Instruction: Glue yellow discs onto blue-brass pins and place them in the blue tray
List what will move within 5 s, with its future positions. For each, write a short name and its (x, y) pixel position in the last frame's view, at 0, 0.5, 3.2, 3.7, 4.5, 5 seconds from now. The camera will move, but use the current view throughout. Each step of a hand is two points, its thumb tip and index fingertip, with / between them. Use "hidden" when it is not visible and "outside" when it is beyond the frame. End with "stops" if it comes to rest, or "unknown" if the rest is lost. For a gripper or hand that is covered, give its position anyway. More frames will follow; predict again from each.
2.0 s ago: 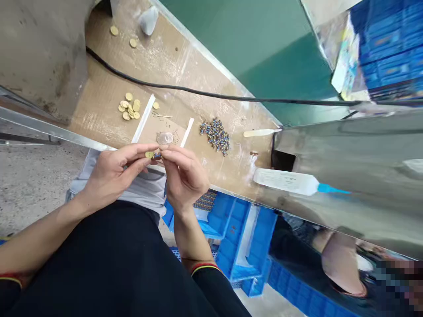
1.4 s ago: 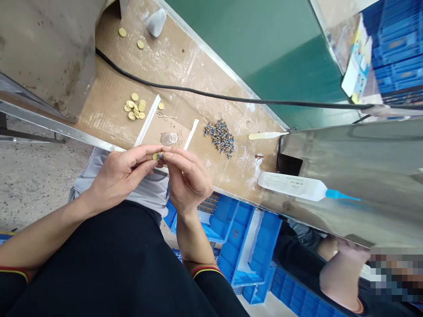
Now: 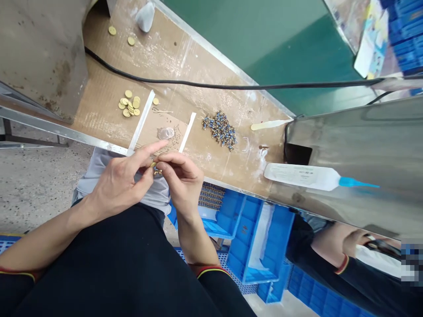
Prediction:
blue-brass pin: hidden hidden hidden hidden (209, 138) (200, 139)
left hand: (149, 168)/(166, 141) (162, 170)/(169, 142) (153, 150)/(153, 139) stops
right hand: (159, 163)/(158, 160) (166, 171)/(165, 165) (209, 127)/(203, 127) (205, 128)/(203, 129) (210, 142)/(207, 141) (205, 142)/(196, 141)

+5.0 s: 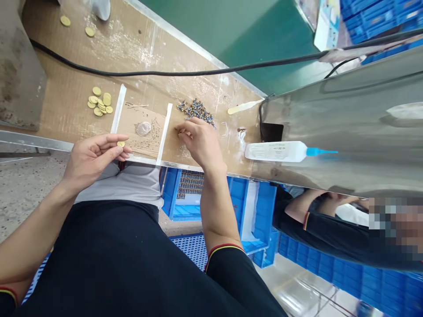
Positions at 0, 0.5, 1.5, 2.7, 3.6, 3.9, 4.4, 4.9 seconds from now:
yellow disc: (121, 144) (120, 146) (121, 147) (123, 149) (124, 155) (123, 157) (125, 164) (133, 165)
blue-brass pin: (179, 131) (162, 127) (146, 129) (127, 147) (126, 154) (126, 157) (128, 165) (130, 175)
left hand: (128, 147)/(128, 138) (125, 148)/(128, 139) (125, 149)/(129, 139) (128, 151)/(134, 141) (126, 156)/(138, 149) (125, 158)/(138, 150) (121, 169)/(137, 144) (119, 175)/(144, 149)
right hand: (184, 133)/(176, 133) (167, 126)/(161, 121) (155, 129)/(145, 129) (138, 150)/(128, 148) (138, 157)/(123, 155) (137, 162)/(120, 158) (136, 172)/(124, 169) (138, 175)/(132, 168)

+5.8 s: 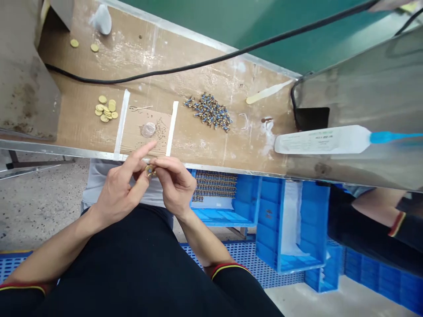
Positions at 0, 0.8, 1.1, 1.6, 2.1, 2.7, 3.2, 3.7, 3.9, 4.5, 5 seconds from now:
yellow disc: (150, 168) (181, 182) (179, 182) (175, 187) (172, 188) hidden hidden hidden hidden hidden hidden
blue-brass pin: (152, 173) (184, 183) (181, 183) (176, 191) (173, 191) hidden hidden hidden hidden hidden hidden
left hand: (149, 171)/(158, 142) (174, 186)/(187, 161) (174, 186)/(185, 161) (173, 188)/(186, 164) (175, 186)/(182, 163) (174, 181)/(178, 162) (169, 179)/(173, 161) (135, 144)/(136, 138) (118, 147)/(110, 136) (108, 120)/(107, 116) (105, 123)/(106, 119)
right hand: (156, 170)/(153, 165) (182, 186)/(183, 180) (180, 186)/(185, 178) (173, 188)/(182, 184) (170, 190)/(172, 187) (213, 193)/(214, 195) (208, 191)/(211, 193) (224, 146)/(223, 146) (207, 111)/(198, 113) (194, 128)/(189, 133) (201, 115)/(198, 118)

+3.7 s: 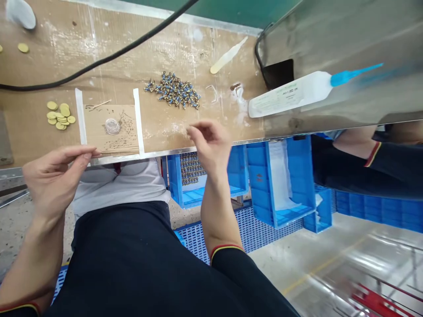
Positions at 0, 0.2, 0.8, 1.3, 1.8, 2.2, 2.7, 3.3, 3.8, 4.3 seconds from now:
blue-brass pin: hidden hidden hidden hidden hidden (133, 123) (112, 128) stops
left hand: (93, 150)/(92, 144) (77, 158)/(65, 148) (64, 131)/(63, 127) (62, 135)/(64, 131) (59, 132)/(63, 131) (62, 132)/(59, 128) (59, 133)/(65, 133) (66, 132)/(73, 132) (69, 137)/(73, 137) (73, 153)/(75, 154)
right hand: (190, 128)/(189, 129) (165, 97)/(158, 101) (159, 117)/(156, 123) (163, 102)/(162, 105) (167, 111)/(161, 108) (134, 122)/(135, 117) (118, 125)/(111, 128) stops

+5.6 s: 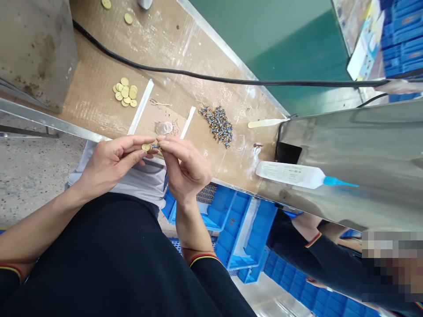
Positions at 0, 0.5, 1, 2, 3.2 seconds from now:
blue-brass pin: (155, 145) (152, 149) (152, 149) (146, 156) (156, 180)
left hand: (154, 152)/(155, 138) (155, 152)/(158, 141) (155, 154)/(159, 141) (146, 157)/(155, 151) (149, 171)/(184, 147)
right hand: (165, 152)/(156, 145) (160, 154)/(150, 146) (160, 155)/(151, 146) (151, 165)/(145, 161) (156, 171)/(156, 170)

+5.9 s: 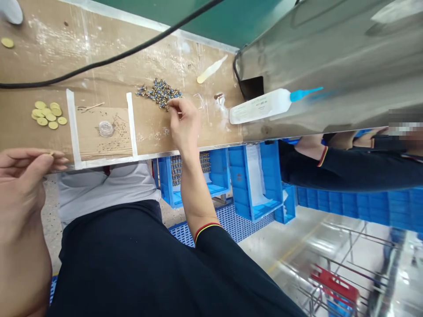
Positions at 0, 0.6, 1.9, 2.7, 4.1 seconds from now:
yellow disc: hidden (62, 155) (81, 153) stops
blue-brass pin: hidden hidden (138, 130) (110, 130) (103, 130)
right hand: (170, 107)/(163, 106) (162, 111)/(153, 110) (137, 130)/(140, 127) (114, 128)/(109, 130) (115, 129)/(101, 128)

